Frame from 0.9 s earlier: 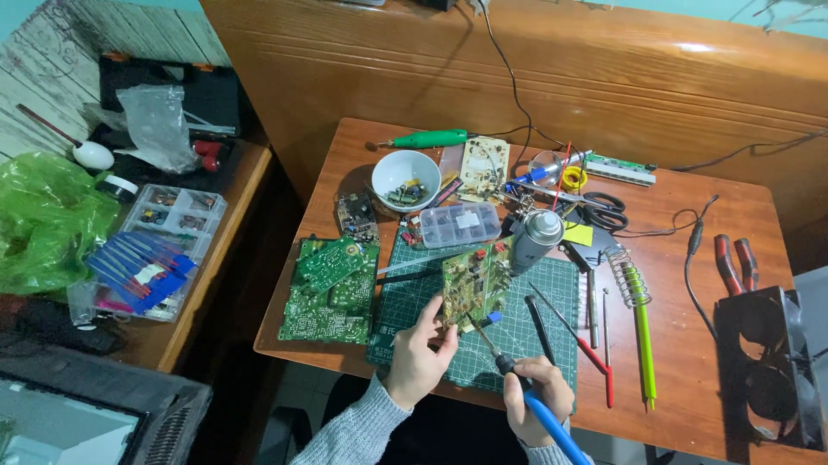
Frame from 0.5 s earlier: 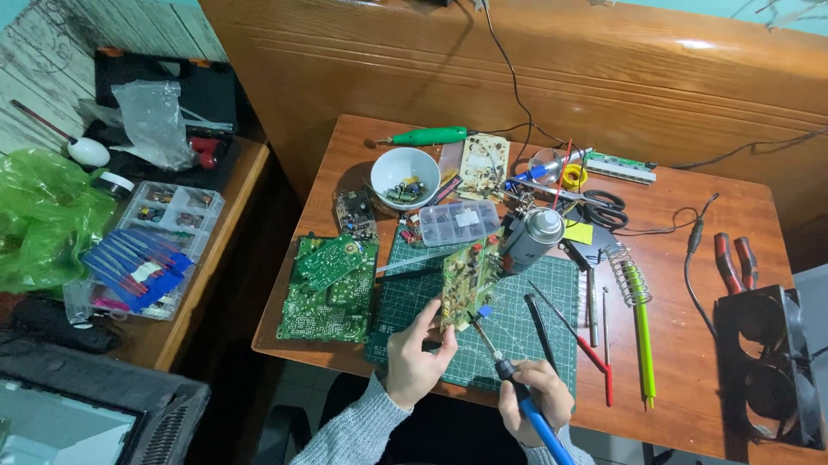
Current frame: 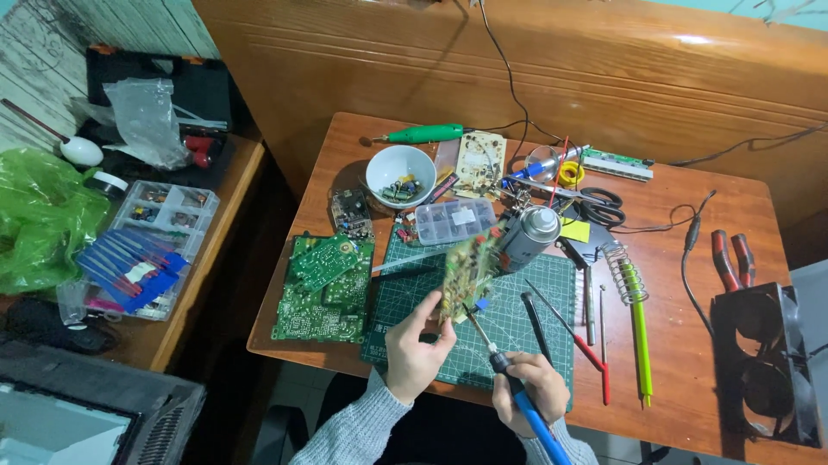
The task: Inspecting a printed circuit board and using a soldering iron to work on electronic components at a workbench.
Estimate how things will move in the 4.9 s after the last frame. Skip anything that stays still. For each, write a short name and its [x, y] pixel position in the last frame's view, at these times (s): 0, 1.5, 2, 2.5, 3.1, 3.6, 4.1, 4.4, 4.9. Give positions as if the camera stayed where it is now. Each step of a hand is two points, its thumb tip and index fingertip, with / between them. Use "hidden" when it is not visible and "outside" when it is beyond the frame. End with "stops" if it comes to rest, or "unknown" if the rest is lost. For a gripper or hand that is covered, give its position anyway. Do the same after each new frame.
green and tan circuit board with red and blue components: [468, 275] [467, 273] [466, 273] [467, 271] [464, 270] [461, 270] [451, 271] [462, 285] [461, 285]
blue-handled soldering iron: [515, 386] [506, 367] [505, 369] [501, 370] [501, 372] [509, 372] stops
left hand: [448, 322]/[438, 295] [443, 318]/[433, 289] [444, 318]/[432, 288] [444, 318]/[432, 288] [444, 318]/[431, 287] [443, 317]/[430, 286] [438, 310]/[422, 274] stops
right hand: [499, 373]/[509, 373] [493, 368]/[500, 360] [494, 358]/[497, 360] [491, 354]/[494, 361] [489, 358]/[492, 362] [500, 364]/[503, 364] [500, 366]/[508, 363] [501, 363]/[508, 358] [498, 365]/[502, 362]

